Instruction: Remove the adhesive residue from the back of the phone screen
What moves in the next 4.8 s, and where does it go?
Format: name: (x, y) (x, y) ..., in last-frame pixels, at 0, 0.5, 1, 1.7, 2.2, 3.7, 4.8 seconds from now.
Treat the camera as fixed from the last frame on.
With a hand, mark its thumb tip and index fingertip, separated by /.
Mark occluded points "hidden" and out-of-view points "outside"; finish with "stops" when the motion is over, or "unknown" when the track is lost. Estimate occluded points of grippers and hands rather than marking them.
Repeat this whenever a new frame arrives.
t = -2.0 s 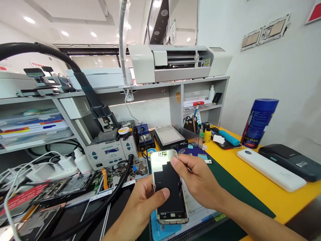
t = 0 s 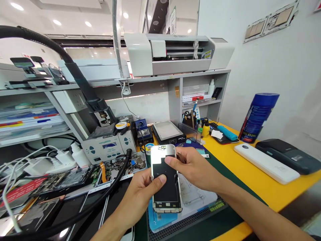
phone screen with clean black backing: (166, 179) (166, 181) (168, 181) (167, 175) (166, 173) (191, 144) (229, 159)
slim metal tweezers: hidden (180, 154) (179, 153) (179, 150) (179, 144) (198, 120) hidden
right hand: (163, 158)/(173, 166) (163, 157)/(176, 164) (163, 159)/(176, 165) (162, 155)/(175, 162) (162, 150)/(167, 157) (186, 129)/(185, 131) (218, 141)/(220, 136)

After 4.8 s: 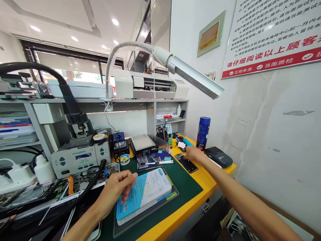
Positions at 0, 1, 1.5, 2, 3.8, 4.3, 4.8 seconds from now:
phone screen with adhesive residue: hidden hidden hidden hidden hidden outside (75, 230)
slim metal tweezers: hidden (149, 150) (154, 146) (150, 149) (152, 144) (152, 145) (149, 158)
left hand: (137, 171)/(132, 187) (151, 214)/(141, 216) (123, 237)/outside unknown
right hand: (180, 149)/(182, 146) (147, 139)/(140, 145) (149, 144)/(149, 146) (150, 142)/(150, 145) (151, 138)/(151, 141) (152, 137)/(150, 140) (140, 148)/(142, 157)

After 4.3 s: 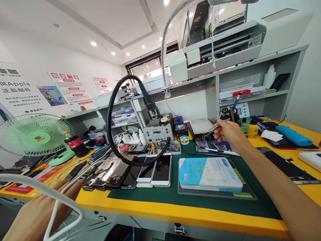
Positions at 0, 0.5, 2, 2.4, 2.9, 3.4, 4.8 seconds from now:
phone screen with adhesive residue: (119, 175) (155, 173) (184, 147) (182, 146) (179, 143) stops
slim metal tweezers: (213, 129) (209, 142) (241, 111) (235, 111) hidden hidden hidden
right hand: (213, 120)/(210, 124) (198, 131)/(200, 140) (239, 99)/(239, 101) (228, 102)/(230, 104) (224, 104)/(227, 105) (223, 106)/(227, 107) (242, 99)/(247, 99)

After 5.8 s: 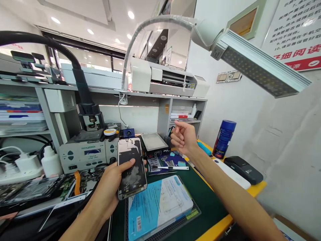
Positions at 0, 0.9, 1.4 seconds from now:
metal tweezers with perforated handle: hidden (158, 161) (168, 140)
right hand: (166, 128)/(166, 129) (162, 172)/(166, 171) (161, 144)/(161, 144)

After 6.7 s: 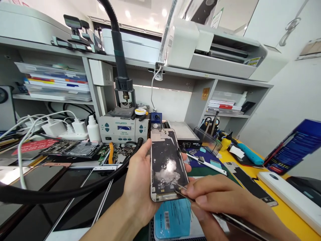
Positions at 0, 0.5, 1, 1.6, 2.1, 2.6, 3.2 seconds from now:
phone screen with adhesive residue: hidden (168, 164) (171, 165) (172, 164) (176, 164) (163, 162) (164, 164)
metal tweezers with perforated handle: hidden hidden (207, 227) (207, 232) (191, 228) (204, 223) (216, 219)

